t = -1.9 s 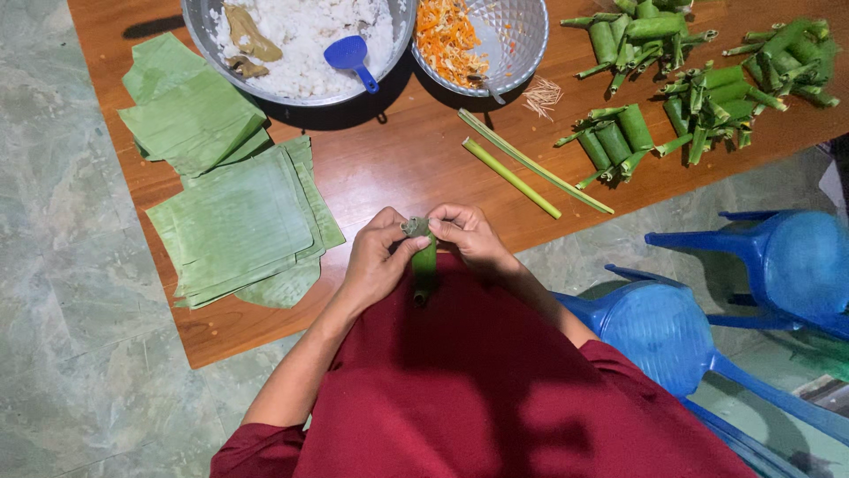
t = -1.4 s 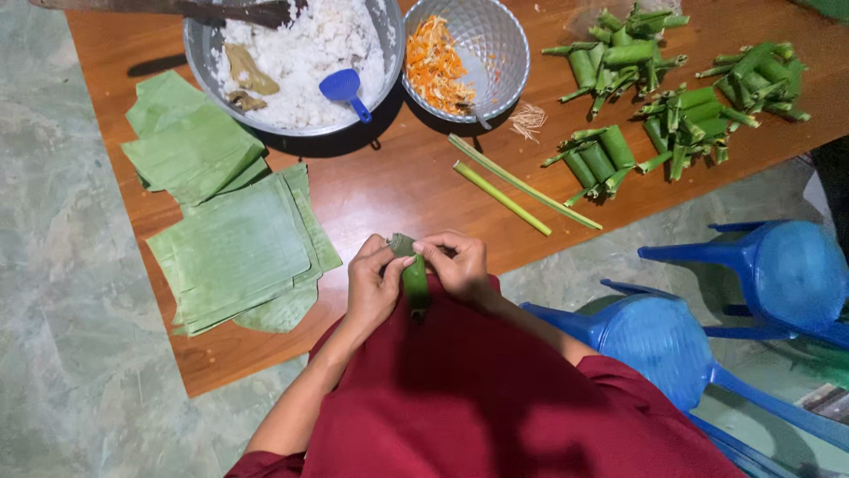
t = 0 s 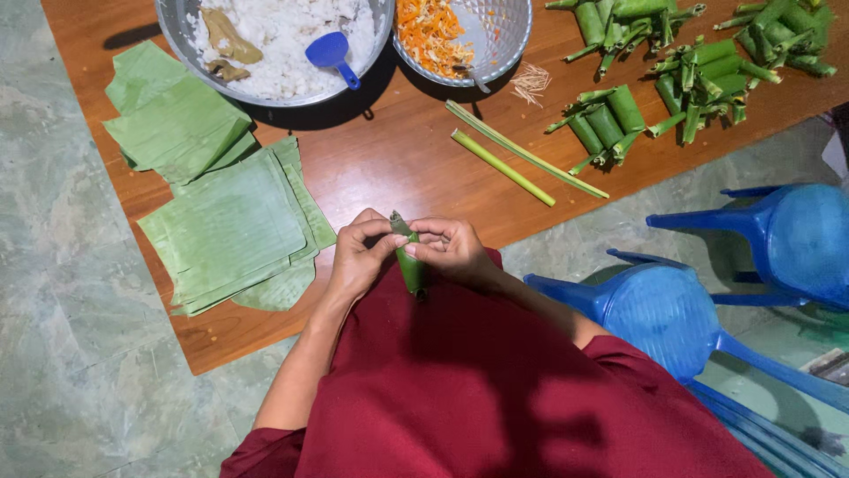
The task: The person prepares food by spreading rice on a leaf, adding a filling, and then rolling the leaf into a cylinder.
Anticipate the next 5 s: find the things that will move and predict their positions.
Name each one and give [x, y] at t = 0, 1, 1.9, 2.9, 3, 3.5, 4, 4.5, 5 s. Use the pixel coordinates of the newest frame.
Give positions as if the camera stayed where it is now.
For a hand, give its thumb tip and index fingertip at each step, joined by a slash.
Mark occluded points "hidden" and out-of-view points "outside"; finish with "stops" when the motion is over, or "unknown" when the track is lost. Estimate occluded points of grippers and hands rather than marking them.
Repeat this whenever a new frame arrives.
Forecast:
rolled banana leaf parcel: [409, 258] [413, 256] [444, 248] [466, 226] [466, 226] [463, 223] [461, 225] stops
wooden toothpick: hidden hidden hidden hidden hidden hidden hidden [531, 98] [506, 137]
left hand: [404, 240]/[405, 229] [411, 233]/[412, 232] [442, 224]/[439, 221] [463, 201]/[462, 197] [462, 200]/[461, 196] [461, 200]/[462, 196] [458, 201]/[458, 198] [456, 200]/[456, 198] [452, 204]/[450, 202]
right hand: [414, 250]/[405, 231] [429, 210]/[419, 201] [496, 166]/[491, 165] [514, 84]/[516, 87] [516, 83]/[518, 84] [541, 96]/[540, 101] [538, 104]/[537, 109] [534, 104]/[533, 102] [486, 196]/[483, 188]

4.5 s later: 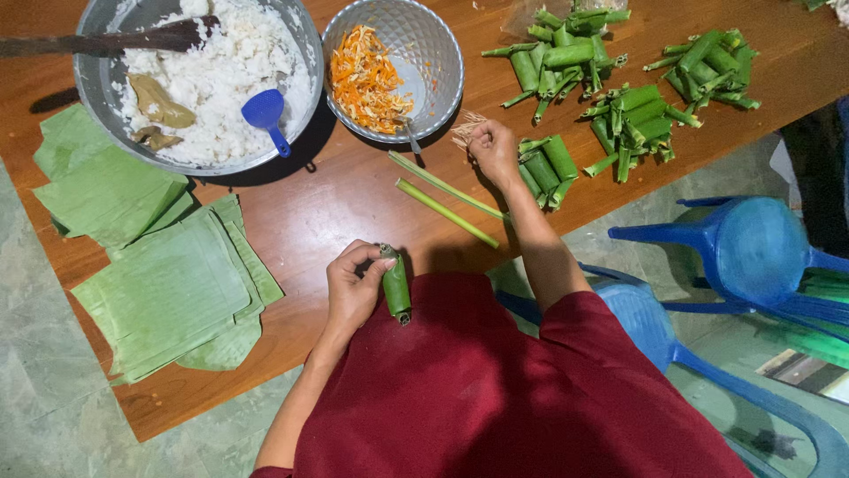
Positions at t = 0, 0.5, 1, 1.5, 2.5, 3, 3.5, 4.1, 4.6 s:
wooden toothpick: [471, 134] [442, 185] [397, 263] [393, 266] [395, 260] [394, 254] [389, 255] hidden hidden
right hand: [474, 140]/[473, 139] [418, 257]/[415, 248] [401, 272]/[402, 262] [399, 274]/[399, 266] [398, 264]/[398, 256] [404, 255]/[399, 250] [399, 248]/[399, 248] [396, 252]/[399, 252] [400, 253]/[400, 255]

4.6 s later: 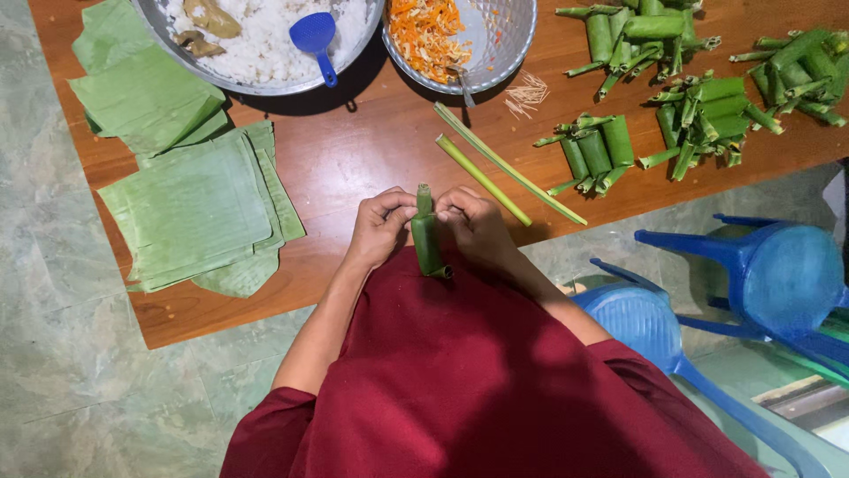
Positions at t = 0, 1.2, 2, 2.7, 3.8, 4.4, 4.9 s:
rolled banana leaf parcel: [426, 238] [425, 237] [431, 236] [428, 218] [573, 143] [576, 154] [576, 154]
left hand: [417, 210]/[424, 207] [416, 208]/[424, 206] [421, 203]/[424, 190] [433, 208]/[442, 204] [436, 217]/[445, 201] [418, 226]/[419, 210] [290, 192]/[248, 176]
right hand: [444, 213]/[444, 215] [437, 212]/[438, 211] [430, 220]/[431, 200] [432, 188]/[430, 180] [568, 160]/[578, 154] [515, 177]/[522, 170] [477, 175]/[480, 161]

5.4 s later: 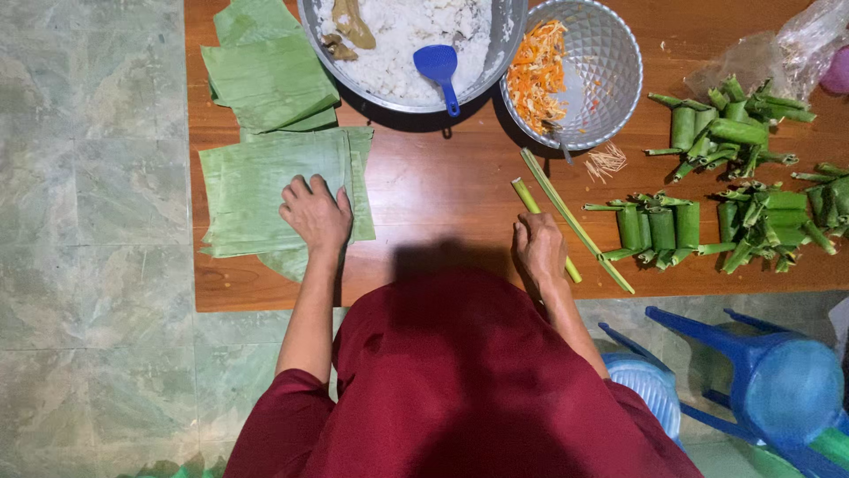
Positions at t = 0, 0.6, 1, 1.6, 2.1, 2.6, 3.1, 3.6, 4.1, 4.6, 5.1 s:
blue plastic rice scoop: [436, 66] [436, 66] [436, 66] [436, 66] [436, 66] [443, 55] [461, 42] [467, 60] [449, 68] [447, 67] [441, 71]
small banana leaf sheet: [295, 186] [332, 179] [436, 185] [434, 178] [433, 188] [431, 195] stops
left hand: [346, 191]/[320, 181] [371, 182]/[370, 182] [462, 212]/[453, 178] [418, 207]/[406, 165] [427, 202]/[400, 160] [398, 121]/[380, 106] [413, 127]/[405, 121] [415, 127]/[405, 129] stops
right hand: [519, 224]/[522, 215] [510, 221]/[514, 216] [529, 217]/[535, 208] [417, 194]/[427, 153] [466, 158]/[474, 155] [469, 73]/[476, 66] [495, 45]/[492, 42] [488, 56]/[486, 51] [464, 72]/[461, 68] [463, 69]/[462, 79] [452, 77]/[446, 75]

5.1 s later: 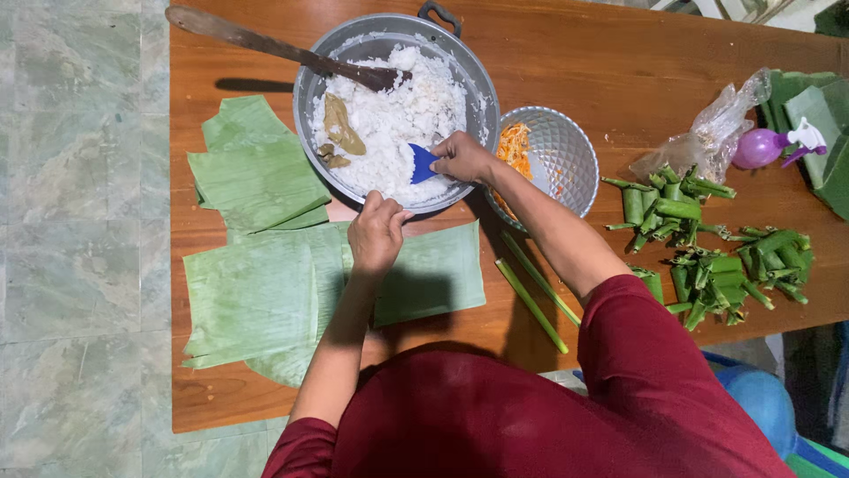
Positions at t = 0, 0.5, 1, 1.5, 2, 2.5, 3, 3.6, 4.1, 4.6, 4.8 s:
blue plastic rice scoop: [423, 163] [423, 162] [418, 159] [413, 148] [400, 133] [414, 130] [451, 268] [465, 255] [449, 264] [464, 255] [464, 263]
small banana leaf sheet: [424, 274] [424, 274] [424, 274] [424, 274] [424, 274] [424, 274] [424, 274] [424, 274] [424, 274] [424, 274] [430, 256]
portion of white rice: hidden hidden hidden [396, 143] [386, 130] [405, 126] [450, 265] [462, 261] [441, 273] stops
left hand: [409, 211]/[400, 215] [410, 211]/[401, 213] [410, 212]/[399, 215] [407, 209]/[398, 212] [410, 209]/[399, 213] [404, 205]/[395, 209] [400, 258]/[400, 246] [415, 290]/[405, 250] [416, 293]/[402, 250] [416, 291]/[405, 249] [420, 290]/[415, 249]
right hand: [434, 168]/[427, 166] [433, 168]/[430, 169] [426, 163]/[425, 164] [421, 155]/[422, 160] [415, 146]/[410, 149] [432, 147]/[424, 149] [469, 283]/[462, 284] [478, 282]/[477, 263] [467, 282]/[457, 271] [479, 281]/[487, 243] [470, 291]/[487, 254]

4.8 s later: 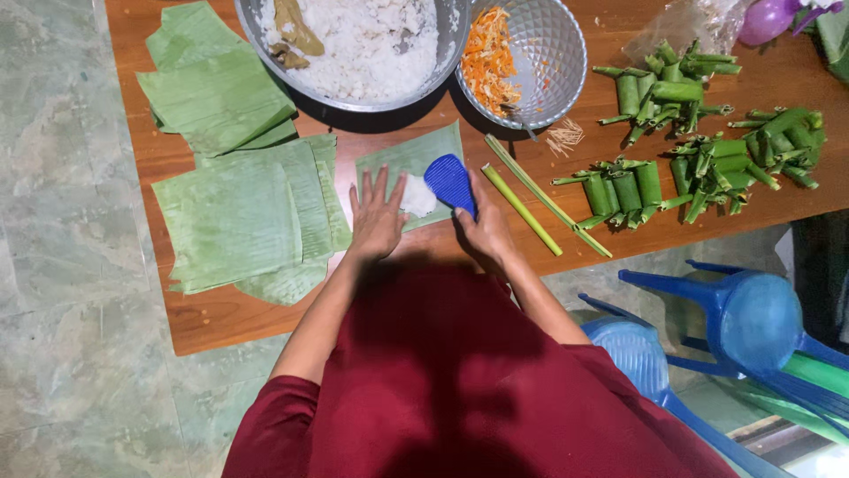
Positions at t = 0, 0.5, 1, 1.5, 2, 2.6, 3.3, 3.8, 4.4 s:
blue plastic rice scoop: [450, 182] [420, 198] [412, 195] [429, 195] [429, 184] [412, 197] [427, 203] [411, 202] [409, 204]
left hand: [407, 215]/[398, 171] [409, 247]/[379, 169] [406, 249]/[375, 171] [405, 238]/[383, 173] stops
right hand: [459, 212]/[475, 171] [431, 219]/[426, 194] [434, 212]/[427, 194] [445, 227]/[436, 198] [439, 194]/[428, 181] [427, 214]/[417, 196] [441, 226]/[430, 210] [426, 224]/[418, 205] [423, 223]/[413, 203]

